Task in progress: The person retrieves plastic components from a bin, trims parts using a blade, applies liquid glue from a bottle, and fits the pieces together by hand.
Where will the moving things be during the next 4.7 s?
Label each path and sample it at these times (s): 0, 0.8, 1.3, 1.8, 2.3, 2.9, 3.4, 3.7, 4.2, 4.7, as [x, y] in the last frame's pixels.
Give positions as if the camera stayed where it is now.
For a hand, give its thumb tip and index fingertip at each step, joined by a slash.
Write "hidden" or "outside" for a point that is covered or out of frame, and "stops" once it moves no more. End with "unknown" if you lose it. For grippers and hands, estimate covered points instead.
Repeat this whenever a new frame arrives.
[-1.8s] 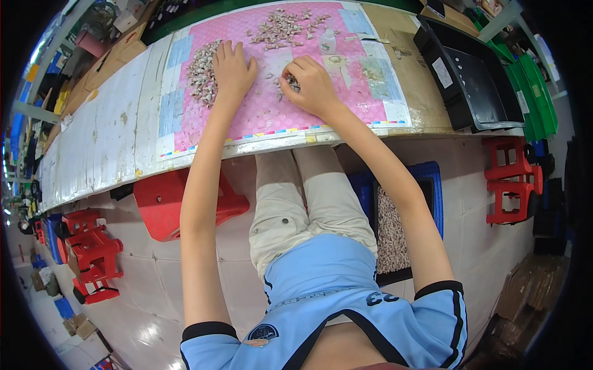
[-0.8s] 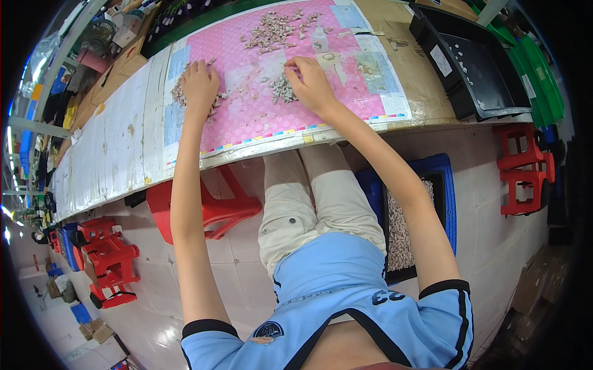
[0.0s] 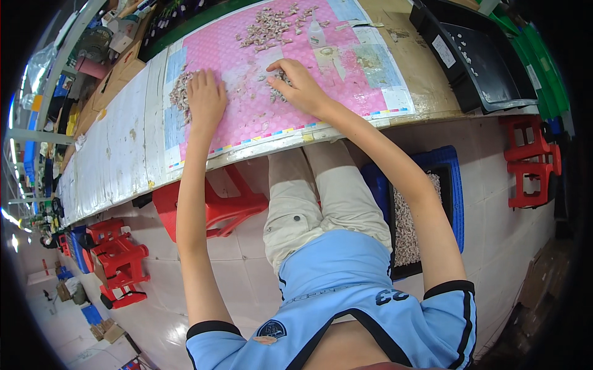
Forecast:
pile of pink-and-grey plastic parts: [183, 96] [202, 102] [194, 92] stops
handful of pinkish plastic parts: hidden hidden hidden hidden hidden hidden hidden [406, 210] [428, 196] [439, 199]
left hand: [226, 83]/[212, 69] [210, 62]/[204, 58] [283, 50]/[286, 46] [279, 48]/[288, 39] [234, 79]/[238, 72] [237, 78]/[240, 72] [236, 81]/[240, 74] [245, 79]/[250, 72] [239, 82]/[245, 76] [241, 85]/[247, 79]
right hand: [270, 81]/[273, 71] [277, 75]/[280, 69] [279, 71]/[284, 67] [288, 68]/[291, 63] [406, 190]/[416, 186] [415, 201]/[426, 208] [403, 199]/[416, 202] [415, 203]/[411, 204] [439, 194]/[434, 188] [449, 194]/[446, 194]

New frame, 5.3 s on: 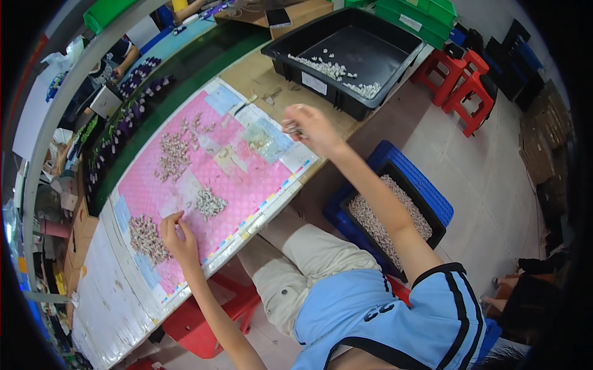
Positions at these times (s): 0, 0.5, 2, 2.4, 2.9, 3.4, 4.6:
handful of pinkish plastic parts: [293, 129] [263, 137] stops
small pinkish limb-shaped plastic part: hidden hidden hidden [246, 127] [168, 182] [192, 174] [256, 283]
left hand: [180, 222]/[181, 215] [179, 217]/[179, 211] [184, 208]/[181, 202] [184, 202]/[183, 196] [189, 199]/[189, 194] [197, 189]/[196, 181] [196, 307]/[191, 293]
right hand: [289, 108]/[287, 120] [258, 138]/[260, 133] [256, 120]/[255, 116] [249, 130]/[248, 124] [174, 181]/[174, 179] [195, 172]/[193, 168] [268, 284]/[259, 273]

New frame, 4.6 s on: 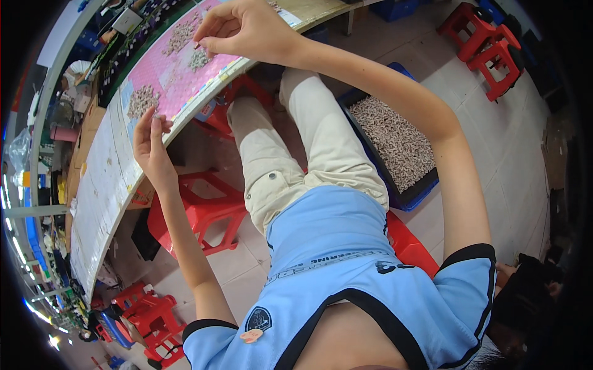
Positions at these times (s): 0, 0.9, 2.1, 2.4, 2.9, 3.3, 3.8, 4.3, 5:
small pinkish limb-shaped plastic part: [198, 44] [192, 45] [182, 45] stops
small grey plastic part: hidden [187, 59] [180, 46] stops
left hand: [153, 120]/[155, 109] [188, 62]/[184, 57] [180, 48]/[178, 47] stops
right hand: [207, 42]/[204, 39] [196, 42]/[198, 47] [185, 43]/[187, 44] stops

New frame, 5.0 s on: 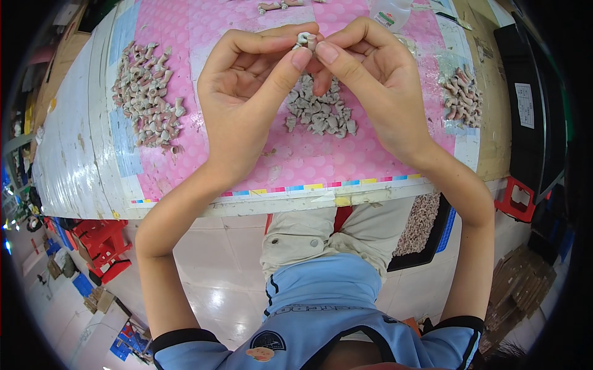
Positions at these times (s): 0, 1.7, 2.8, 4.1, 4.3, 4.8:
small pinkish limb-shaped plastic part: [312, 43] [313, 47] [313, 54] [315, 50] [316, 53] [315, 63]
small grey plastic part: [304, 40] [307, 43] [307, 52] [305, 47] [304, 49] [306, 61]
left hand: [298, 56]/[288, 40] [300, 56]/[295, 40] [299, 62]/[290, 51] [299, 59]/[294, 33] [302, 61]/[298, 39] [301, 71]/[296, 55]
right hand: [330, 48]/[325, 51] [324, 67]/[330, 61] [317, 78]/[323, 71] [325, 67]/[319, 37] [318, 50]/[310, 30] [321, 75]/[312, 54]

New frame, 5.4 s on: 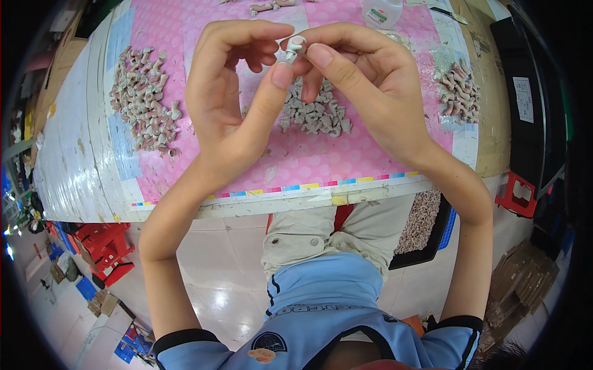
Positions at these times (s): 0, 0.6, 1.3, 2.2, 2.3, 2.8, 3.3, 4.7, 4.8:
small pinkish limb-shaped plastic part: [296, 45] [282, 74] [275, 81] [283, 108] [310, 121] [354, 96] [293, 33] [296, 51] [295, 52]
small grey plastic part: [290, 55] [277, 84] [273, 91] [278, 120] [302, 134] [344, 97] [295, 53] [306, 65] [306, 67]
translucent glue bottle with long nozzle: [382, 12] [382, 12] [382, 12] [382, 12] [382, 12] [382, 12] [372, 2] [494, 23] [481, 14]
right hand: [320, 56]/[294, 44] [301, 82]/[285, 75] [291, 89]/[279, 80] [304, 125]/[285, 106] [330, 133]/[307, 99] [385, 103]/[385, 54] [364, 14]/[383, 5] [527, 42]/outside [514, 36]/outside

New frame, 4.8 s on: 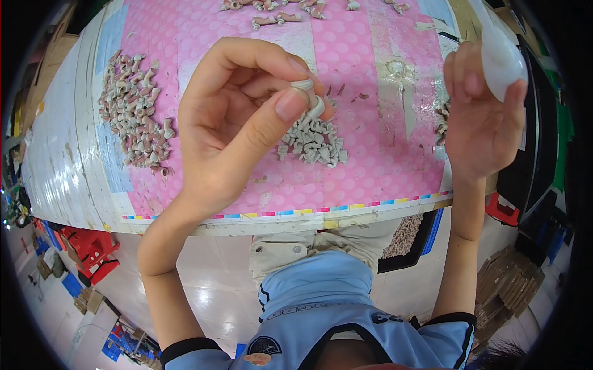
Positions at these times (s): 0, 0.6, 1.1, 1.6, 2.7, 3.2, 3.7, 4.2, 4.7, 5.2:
small pinkish limb-shaped plastic part: [305, 90] [311, 79] [327, 94] [320, 83] [313, 82] stops
small grey plastic part: [315, 108] [308, 98] [317, 107] [320, 101] stops
translucent glue bottle with long nozzle: [501, 62] [478, 68] [473, 67] [475, 69] [525, 138] [521, 152] stops
left hand: [293, 102]/[293, 68] [313, 113]/[302, 54] [322, 119]/[322, 69] [319, 110]/[313, 60] [294, 88]/[302, 63] unknown
right hand: [529, 90]/[483, 33] [494, 78]/[436, 42] [484, 69]/[434, 59] [484, 61]/[431, 46] [532, 174]/[537, 105] [518, 187]/[533, 129] [515, 187]/[532, 125] [513, 190]/[531, 128] [518, 199]/[532, 131] [522, 203]/[530, 133]

